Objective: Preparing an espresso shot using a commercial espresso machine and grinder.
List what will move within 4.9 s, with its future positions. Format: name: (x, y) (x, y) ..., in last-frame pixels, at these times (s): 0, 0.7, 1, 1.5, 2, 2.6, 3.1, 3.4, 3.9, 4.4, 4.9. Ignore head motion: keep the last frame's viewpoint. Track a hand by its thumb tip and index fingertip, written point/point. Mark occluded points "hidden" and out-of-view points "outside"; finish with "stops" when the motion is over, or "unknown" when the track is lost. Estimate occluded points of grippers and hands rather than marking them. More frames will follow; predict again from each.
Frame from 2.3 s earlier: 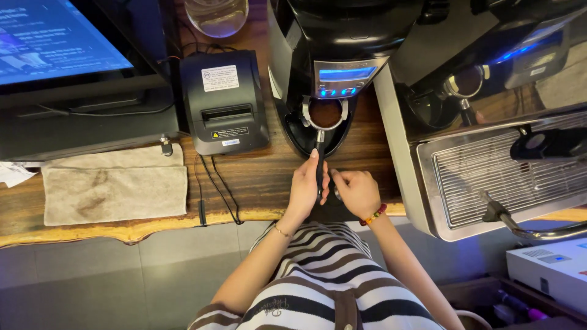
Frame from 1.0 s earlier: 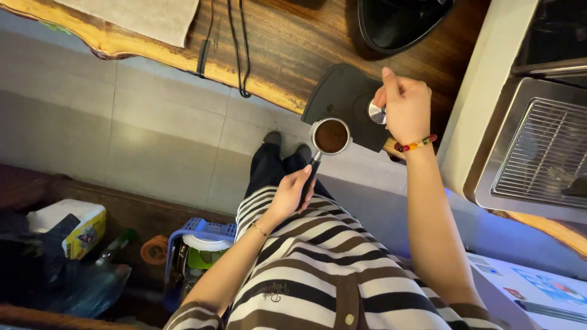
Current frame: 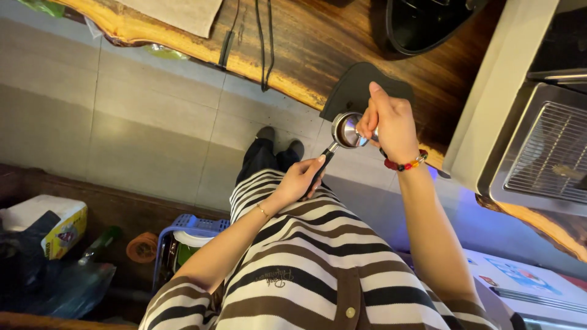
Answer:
steel portafilter with black handle: (334, 148) (337, 150) (341, 149) (343, 142) (348, 142) (346, 145) (346, 145) (345, 143) (343, 137) (341, 143) (342, 146)
shiny metal tamper: (358, 131) (356, 132) (359, 132) (401, 127) (405, 101) (411, 108) (422, 114) (404, 113) (337, 140) (399, 127) (363, 130)
right hand: (375, 83)/(375, 125) (374, 96)/(359, 136) (377, 102)/(368, 142) (459, 95)/(438, 137) (462, 85)/(429, 120) (416, 85)/(426, 94) (444, 97)/(424, 137) (437, 111)/(408, 143) (373, 136)/(354, 170) (437, 122)/(410, 151) (375, 100)/(369, 140)

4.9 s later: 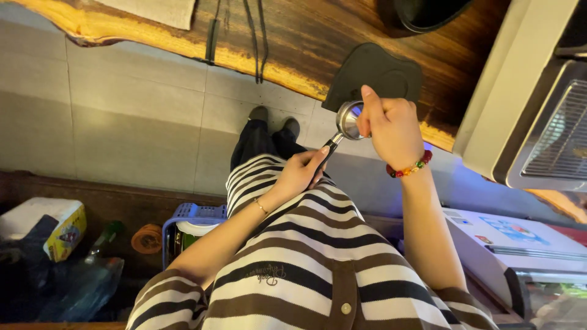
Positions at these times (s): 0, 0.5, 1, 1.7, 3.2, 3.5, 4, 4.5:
steel portafilter with black handle: (338, 138) (334, 148) (330, 155) (328, 140) (334, 135) stops
shiny metal tamper: (358, 121) (351, 132) (340, 132) (383, 110) (390, 108) (345, 161) (393, 109) (354, 121)
left hand: (326, 150)/(321, 173) (322, 163)/(316, 183) (317, 167)/(313, 189) (315, 152)/(317, 173) (321, 147)/(320, 169) stops
right hand: (366, 88)/(365, 131) (348, 131)/(367, 149) (341, 128)/(351, 143) (413, 100)/(390, 131) (416, 96)/(395, 129) (347, 129)/(357, 166) (427, 90)/(404, 123) (363, 93)/(365, 135)

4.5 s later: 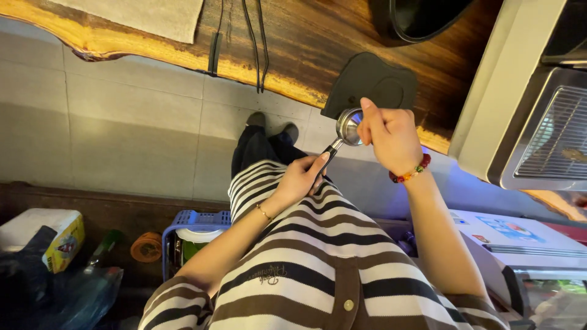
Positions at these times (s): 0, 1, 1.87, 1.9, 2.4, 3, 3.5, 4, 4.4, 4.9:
steel portafilter with black handle: (338, 143) (339, 147) (337, 149) (337, 150) (345, 161) (341, 143) (318, 180) (521, 198) outside outside
shiny metal tamper: (358, 127) (352, 132) (337, 131) (336, 132) (344, 138) (373, 99) (352, 97) stops
left hand: (326, 156)/(323, 178) (326, 159)/(324, 181) (326, 164)/(322, 185) (326, 165)/(322, 185) (332, 174)/(328, 183) (329, 155)/(326, 175) (303, 185)/(297, 206) (494, 203)/(471, 224) outside outside
right hand: (366, 100)/(368, 141) (382, 148)/(369, 121) (342, 118)/(361, 148) (343, 118)/(361, 149) (358, 146)/(369, 162) (396, 62)/(384, 101) (400, 162)/(402, 141) (464, 219)/(471, 174) outside outside

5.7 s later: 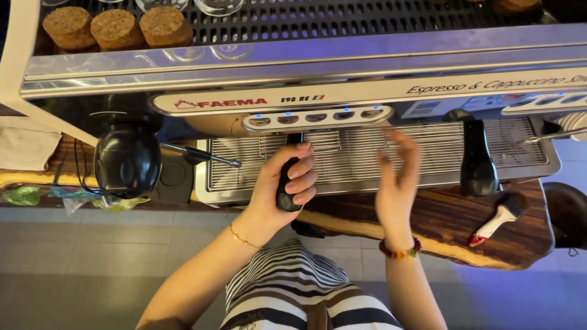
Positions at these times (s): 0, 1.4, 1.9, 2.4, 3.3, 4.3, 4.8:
steel portafilter with black handle: (293, 156) (305, 160) (304, 160) (301, 151) (368, 200) (362, 182) (358, 172)
left hand: (301, 148)/(303, 157) (316, 156)/(316, 164) (313, 156)/(311, 165) (308, 143)/(310, 156) (371, 165)/(379, 171) (370, 158)/(384, 155) (343, 156)/(351, 140)

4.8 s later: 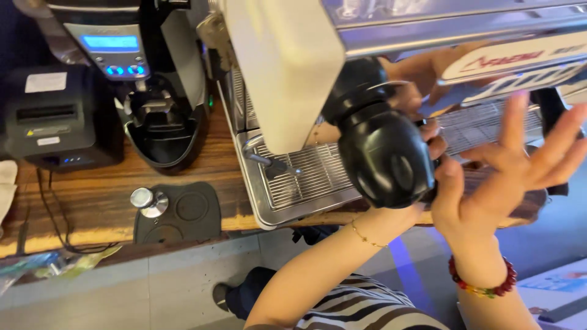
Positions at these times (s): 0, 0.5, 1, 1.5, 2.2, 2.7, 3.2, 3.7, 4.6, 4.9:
left hand: (414, 143)/(416, 129) (423, 140)/(430, 128) (419, 133)/(430, 115) (427, 150)/(439, 144) (433, 140)/(447, 141) (421, 135)/(430, 138) (414, 132)/(430, 121) (414, 134)/(426, 123) (403, 133)/(413, 119) (404, 126)/(411, 113)
right hand: (453, 157)/(468, 155) (444, 150)/(465, 159) (417, 179)/(453, 147) (415, 180)/(449, 139) (421, 191)/(450, 153) (472, 279)/(454, 277) (426, 234)/(419, 233) (444, 244)/(439, 241) (459, 193)/(456, 189) (451, 187)/(448, 182)

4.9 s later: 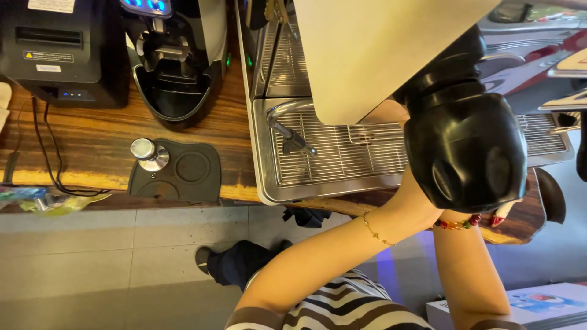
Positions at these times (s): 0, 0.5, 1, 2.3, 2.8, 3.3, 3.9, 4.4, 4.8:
steel portafilter with black handle: hidden hidden hidden hidden (421, 163) (363, 154) stops
left hand: (448, 147)/(458, 135) (464, 148)/(465, 129) (452, 135)/(462, 120) (457, 143)/(463, 131) (459, 142)/(450, 149) (417, 179)/(400, 152) outside outside outside
right hand: (467, 217)/(464, 211) (460, 213)/(460, 206) (456, 210)/(458, 203) (477, 140)/(485, 127) (513, 156)/(523, 149) (479, 121)/(492, 116) (451, 189)/(466, 173) unknown

